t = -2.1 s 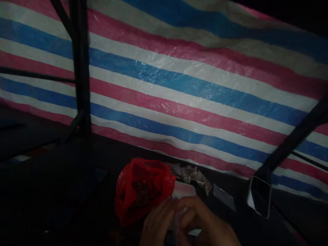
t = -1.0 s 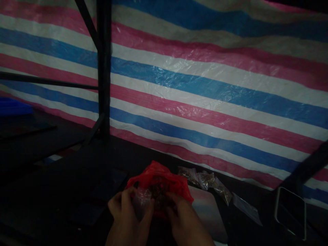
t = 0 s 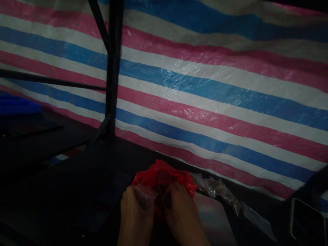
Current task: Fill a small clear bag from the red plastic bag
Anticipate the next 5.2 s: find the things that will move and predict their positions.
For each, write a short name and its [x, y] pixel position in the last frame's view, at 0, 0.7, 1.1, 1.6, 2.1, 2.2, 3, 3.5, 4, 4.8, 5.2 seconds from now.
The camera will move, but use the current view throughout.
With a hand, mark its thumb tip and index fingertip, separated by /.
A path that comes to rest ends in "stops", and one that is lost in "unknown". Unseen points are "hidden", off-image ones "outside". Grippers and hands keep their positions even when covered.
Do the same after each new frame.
small clear plastic bag: [145, 197] [142, 194] [142, 196] [157, 203] [163, 205] [163, 206] [151, 203] [142, 200] [153, 202] [143, 203] [145, 207]
left hand: [151, 193]/[142, 192] [153, 192]/[145, 187] [153, 192]/[143, 188] [154, 203]/[159, 201] [163, 206]/[166, 198] [165, 208]/[168, 198] [153, 199]/[150, 190] [153, 190]/[143, 188] [157, 192]/[152, 192] [153, 194]/[144, 183] [153, 199]/[145, 186]
right hand: [173, 202]/[164, 193] [178, 212]/[166, 195] [168, 207]/[164, 195] [170, 211]/[161, 192] [177, 216]/[155, 195] [178, 217]/[154, 197] [178, 198]/[164, 183] [167, 204]/[158, 191] [167, 207]/[153, 191] [178, 203]/[163, 190] [177, 203]/[164, 189]

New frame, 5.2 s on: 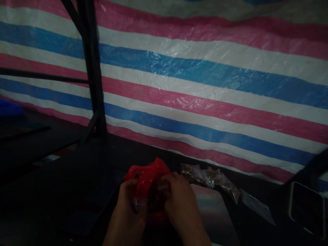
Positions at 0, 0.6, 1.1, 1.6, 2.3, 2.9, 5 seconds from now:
small clear plastic bag: [138, 204] [134, 201] [137, 207] [138, 201] [144, 198] [145, 189] [133, 203]
left hand: [146, 195]/[138, 182] [146, 187]/[137, 178] [146, 197]/[140, 188] [147, 195]/[140, 180] [150, 194]/[136, 182] [148, 189]/[144, 184] [154, 195]/[143, 195]
right hand: [173, 197]/[159, 184] [168, 197]/[155, 186] [168, 203]/[154, 192] [166, 199]/[156, 185] [158, 207]/[140, 197] [163, 190]/[148, 178] [171, 210]/[157, 191]

